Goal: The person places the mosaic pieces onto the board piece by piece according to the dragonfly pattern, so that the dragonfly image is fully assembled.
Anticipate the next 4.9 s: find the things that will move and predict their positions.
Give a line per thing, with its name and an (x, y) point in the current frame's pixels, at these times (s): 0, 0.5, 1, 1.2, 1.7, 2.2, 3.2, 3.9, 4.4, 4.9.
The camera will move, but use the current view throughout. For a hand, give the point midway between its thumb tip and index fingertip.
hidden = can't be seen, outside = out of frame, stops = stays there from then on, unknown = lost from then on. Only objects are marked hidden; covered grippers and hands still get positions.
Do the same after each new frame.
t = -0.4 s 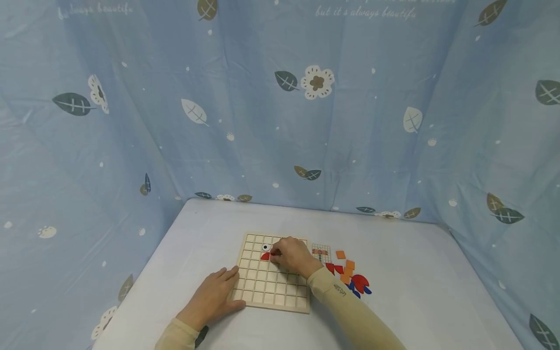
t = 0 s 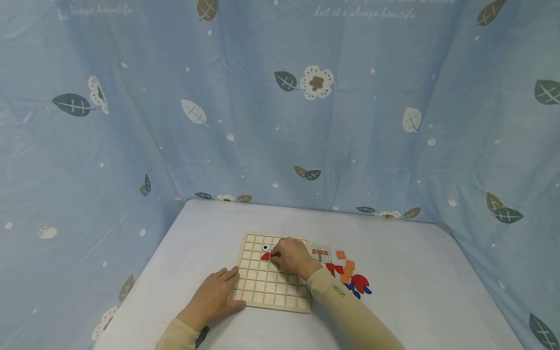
red quarter-circle tile: (330, 267) (330, 267) (330, 267) (330, 267) (330, 266) (330, 266) (329, 267) (328, 266) (310, 260) (290, 259)
right hand: (268, 262) (271, 262) (285, 263) (301, 264) (327, 269) (328, 271) (327, 274) (326, 271) (308, 265) (287, 264)

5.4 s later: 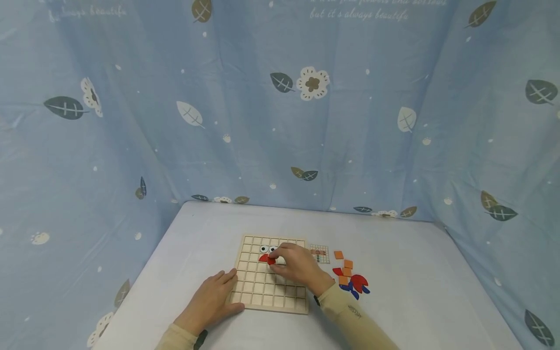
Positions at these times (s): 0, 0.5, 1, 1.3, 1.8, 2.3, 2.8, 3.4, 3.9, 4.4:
right hand: (268, 265) (258, 269) (258, 268) (258, 268) (258, 269) (261, 271) (268, 260) (303, 260) (328, 271) (335, 276)

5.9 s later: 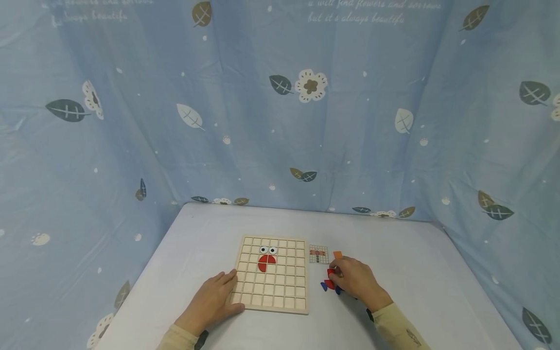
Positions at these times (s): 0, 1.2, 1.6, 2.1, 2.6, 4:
red quarter-circle tile: (332, 271) (330, 271) (330, 271) (329, 270) (319, 265) (272, 264)
right hand: (330, 277) (327, 278) (326, 278) (327, 277) (317, 271) (267, 269)

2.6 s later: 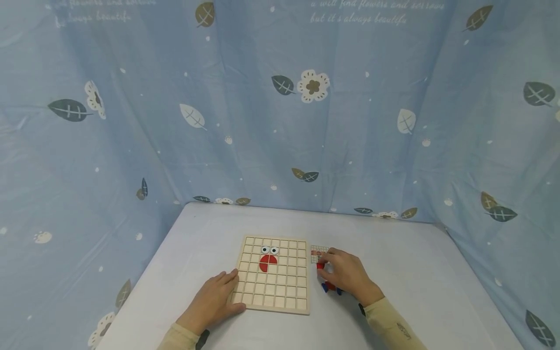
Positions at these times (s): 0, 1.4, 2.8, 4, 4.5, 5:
red quarter-circle tile: (320, 265) (273, 264) stops
right hand: (318, 272) (269, 269) (268, 270) (267, 273) (298, 260) (331, 254)

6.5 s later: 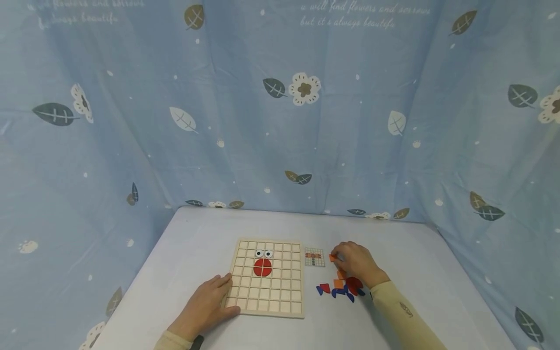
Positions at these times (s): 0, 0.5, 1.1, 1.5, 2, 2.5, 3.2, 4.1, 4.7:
orange square tile: (333, 258) (334, 258) (320, 248) (301, 247) (282, 253) (278, 261) stops
right hand: (333, 261) (333, 263) (318, 253) (299, 251) (280, 257) (273, 265) (274, 266) (277, 266) (313, 256)

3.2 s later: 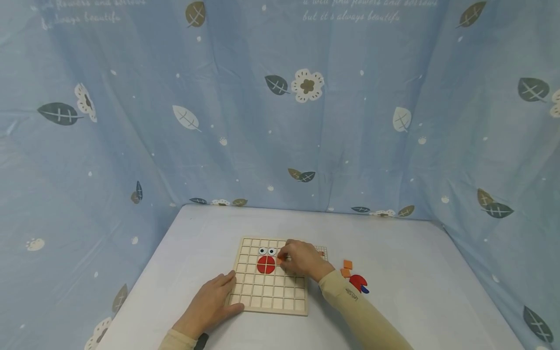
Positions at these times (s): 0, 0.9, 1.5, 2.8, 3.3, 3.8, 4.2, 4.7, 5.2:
right hand: (277, 264) (280, 263) (317, 254) (347, 269) (350, 268) (350, 268) (349, 269) (350, 269) (338, 262)

